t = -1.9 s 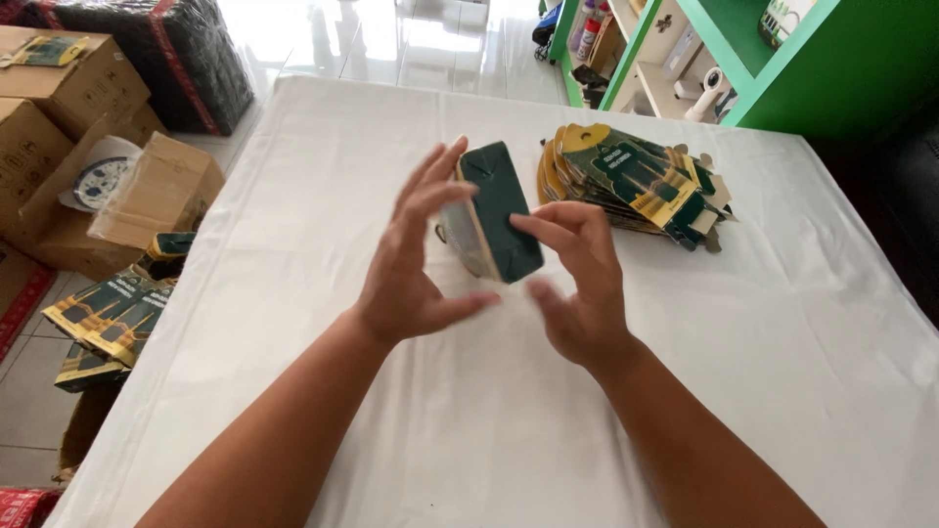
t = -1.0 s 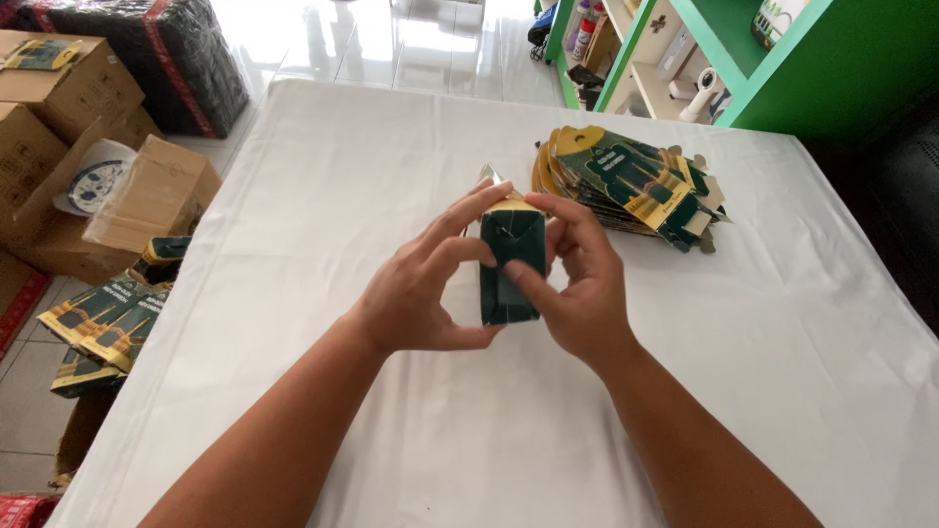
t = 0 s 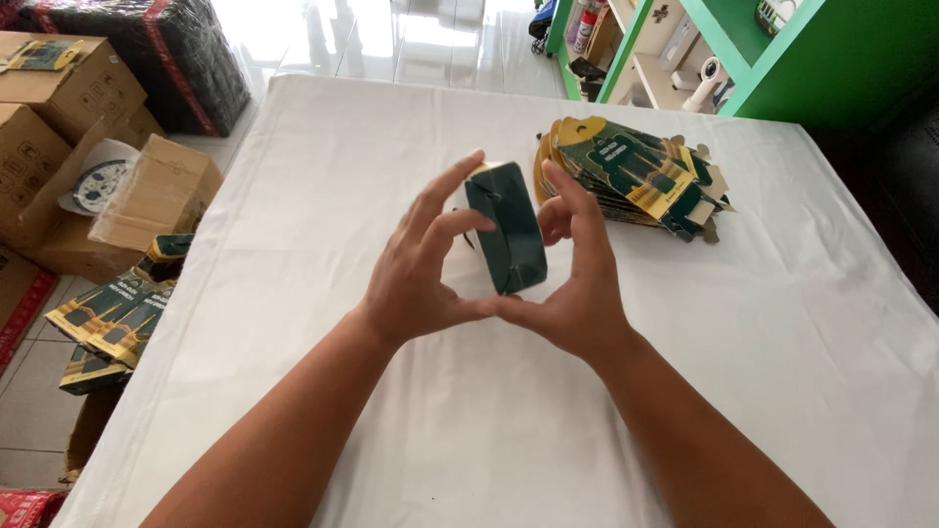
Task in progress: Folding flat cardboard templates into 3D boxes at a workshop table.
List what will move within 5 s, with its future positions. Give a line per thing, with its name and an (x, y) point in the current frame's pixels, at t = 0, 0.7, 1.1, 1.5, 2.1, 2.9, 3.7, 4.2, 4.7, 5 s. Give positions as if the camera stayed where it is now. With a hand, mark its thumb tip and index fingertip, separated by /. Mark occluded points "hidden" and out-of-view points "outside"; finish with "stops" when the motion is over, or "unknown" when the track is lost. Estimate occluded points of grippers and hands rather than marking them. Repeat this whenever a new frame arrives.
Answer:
green and gold cardboard box: (505, 227) (508, 253) (508, 253) (486, 173) (510, 228) (492, 223) (494, 238) stops
left hand: (527, 307)/(493, 228) (496, 303)/(479, 224) (495, 301)/(479, 230) (459, 211)/(408, 168) (494, 237)/(435, 160) (512, 266)/(452, 163) (486, 252)/(464, 175) (480, 245)/(480, 222) (481, 245)/(474, 218) (482, 245)/(478, 214)
right hand: (477, 299)/(558, 164) (520, 285)/(538, 221) (519, 284)/(536, 235) (551, 218)/(645, 146) (542, 220)/(574, 176) (611, 204)/(608, 203) (535, 245)/(541, 215) (531, 248)/(539, 211) (531, 245)/(541, 205) (532, 247)/(544, 205)

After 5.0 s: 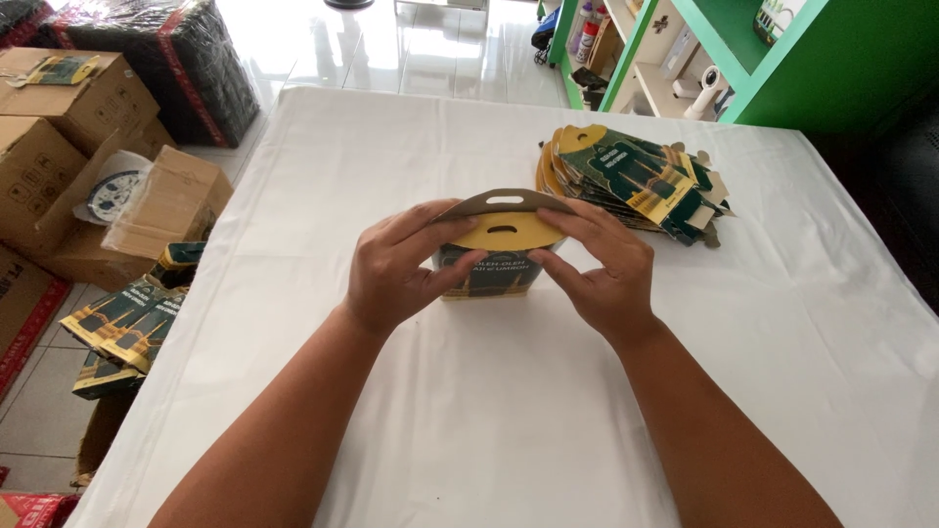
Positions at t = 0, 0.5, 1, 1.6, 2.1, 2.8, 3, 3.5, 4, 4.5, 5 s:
green and gold cardboard box: (497, 246) (500, 250) (504, 245) (469, 237) outside (111, 328) stops
green and gold cardboard box: (629, 173) (629, 173) (629, 173) (629, 173) (629, 173) (629, 173) (626, 170) (547, 168) (508, 215) (504, 238) (513, 239)
left hand: (484, 249)/(479, 219) (482, 253)/(474, 233) (502, 245)/(498, 239) (465, 274)/(449, 245) (21, 292)/outside (476, 255)/(472, 223) (482, 272)/(478, 247) (436, 213)/(457, 208) (474, 230)/(470, 213) (525, 306)/(471, 182) (531, 302)/(480, 196)
right hand: (533, 251)/(544, 209) (527, 252)/(551, 232) (497, 259)/(506, 211) (511, 250)/(578, 174) (499, 305)/(498, 235) (493, 277)/(494, 254) (591, 216)/(615, 173) (639, 158)/(624, 141) (551, 236)/(540, 216) (505, 271)/(499, 209) (545, 262)/(608, 202)

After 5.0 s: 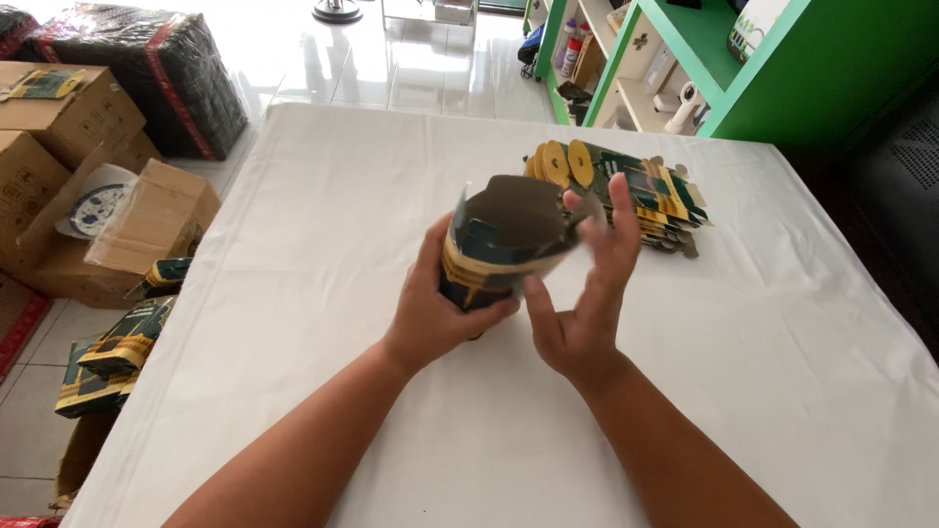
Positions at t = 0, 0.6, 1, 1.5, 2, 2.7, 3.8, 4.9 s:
green and gold cardboard box: (502, 249) (498, 262) (497, 264) (490, 245) (501, 247) (504, 244) (505, 241) (495, 232)
left hand: (520, 310)/(470, 208) (491, 292)/(487, 244) (474, 273)/(473, 252) (492, 287)/(504, 248) (486, 290)/(493, 268) (493, 295)/(494, 289) (490, 309)/(501, 247) (494, 295)/(483, 281)
right hand: (533, 271)/(591, 213) (526, 276)/(513, 249) (549, 275)/(534, 249) (495, 305)/(520, 268) (507, 297)/(523, 255) (500, 311)/(504, 272) (524, 316)/(509, 275) (513, 290)/(511, 287)

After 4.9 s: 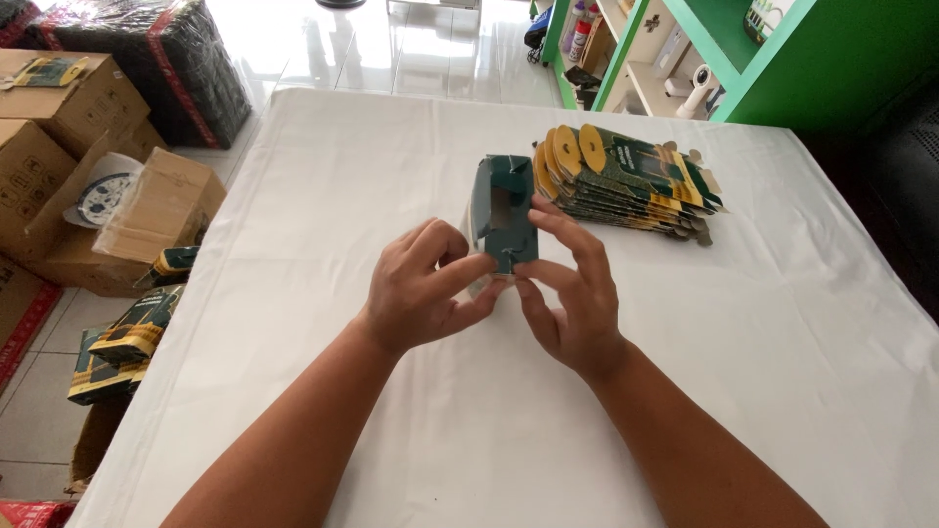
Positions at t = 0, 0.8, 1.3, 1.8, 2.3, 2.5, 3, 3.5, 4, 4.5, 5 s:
green and gold cardboard box: (503, 217) (504, 220) (506, 237) (524, 248) (525, 249) (526, 248) (528, 242) (512, 235) (492, 233) (500, 216) (507, 211)
left hand: (501, 283)/(490, 268) (475, 249)/(461, 220) (479, 258)/(480, 229) (508, 285)/(482, 254) (500, 280)/(476, 269) (503, 277)/(477, 271) (503, 268)/(476, 254) (503, 258)/(520, 227) (500, 253)/(498, 245) (509, 257)/(486, 198) (471, 230)/(466, 197)
right hand: (521, 278)/(519, 274) (627, 255)/(635, 203) (551, 234)/(544, 238) (517, 252)/(525, 252) (521, 258)/(537, 269) (522, 258)/(540, 273) (582, 250)/(539, 227) (540, 243)/(540, 224) (509, 273)/(526, 210) (531, 245)/(543, 215) (537, 241)/(556, 214)

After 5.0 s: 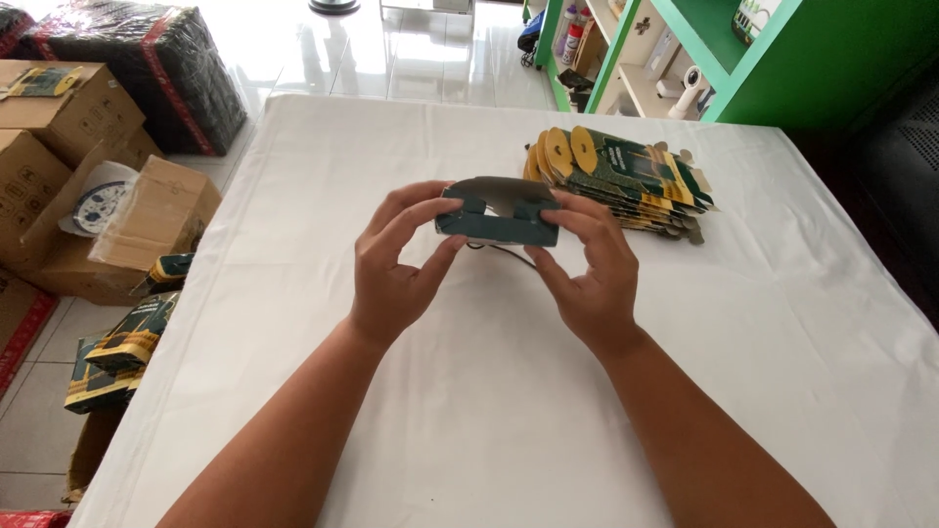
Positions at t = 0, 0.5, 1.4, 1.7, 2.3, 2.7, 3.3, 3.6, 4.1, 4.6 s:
green and gold cardboard box: (499, 213) (490, 236) (513, 261) (513, 257) (503, 231) (504, 261) (510, 260) (517, 259) (506, 188) (481, 233)
left hand: (464, 232)/(458, 200) (468, 251)/(451, 186) (507, 322)/(510, 257) (509, 316)/(501, 254) (507, 308)/(470, 201) (481, 300)/(475, 233) (503, 307)/(483, 238) (509, 283)/(516, 227) (459, 224)/(445, 201) (522, 303)/(437, 164)
right hand: (529, 242)/(548, 215) (496, 288)/(519, 232) (509, 272)/(539, 205) (523, 260)/(535, 200) (499, 271)/(557, 191) (512, 295)/(537, 222) (525, 289)/(547, 244) (519, 287)/(537, 232) (548, 223)/(575, 191) (544, 244)/(522, 206)

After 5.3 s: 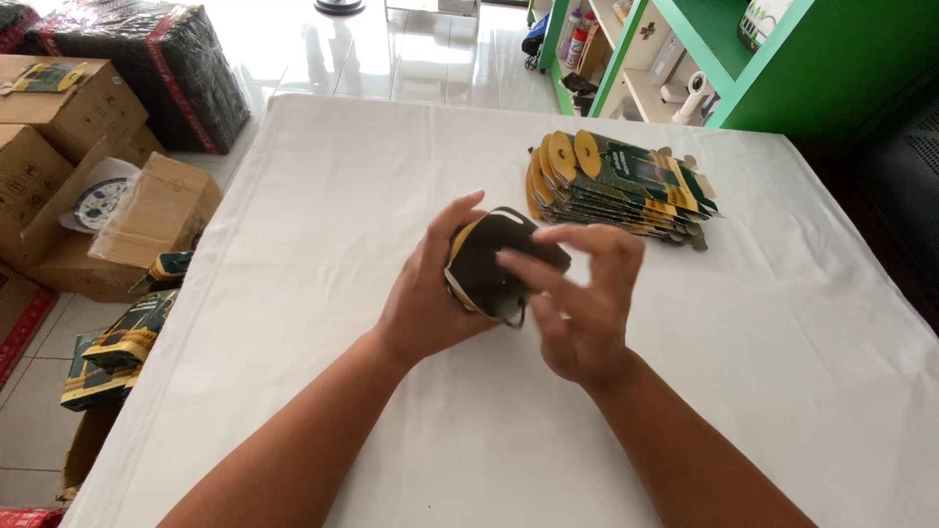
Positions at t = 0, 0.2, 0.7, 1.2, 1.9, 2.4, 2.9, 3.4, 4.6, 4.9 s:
green and gold cardboard box: (499, 265) (490, 253) (485, 247) (485, 249) (485, 247) (487, 246) (487, 249) (492, 253) (460, 224) (116, 223)
left hand: (519, 310)/(476, 196) (519, 298)/(459, 179) (455, 237)/(439, 177) (475, 257)/(454, 234) (472, 253)/(439, 233) (469, 252)/(433, 234) (475, 260)/(439, 244) (481, 258)/(476, 254) (443, 281)/(413, 217) (92, 261)/(42, 234)
right hand: (540, 298)/(504, 261) (543, 274)/(538, 252) (530, 254)/(525, 220) (534, 254)/(534, 220) (536, 254)/(536, 218) (533, 253)/(535, 221) (530, 252)/(531, 225) (525, 257)/(530, 239) (494, 293)/(499, 257) (502, 303)/(492, 279)

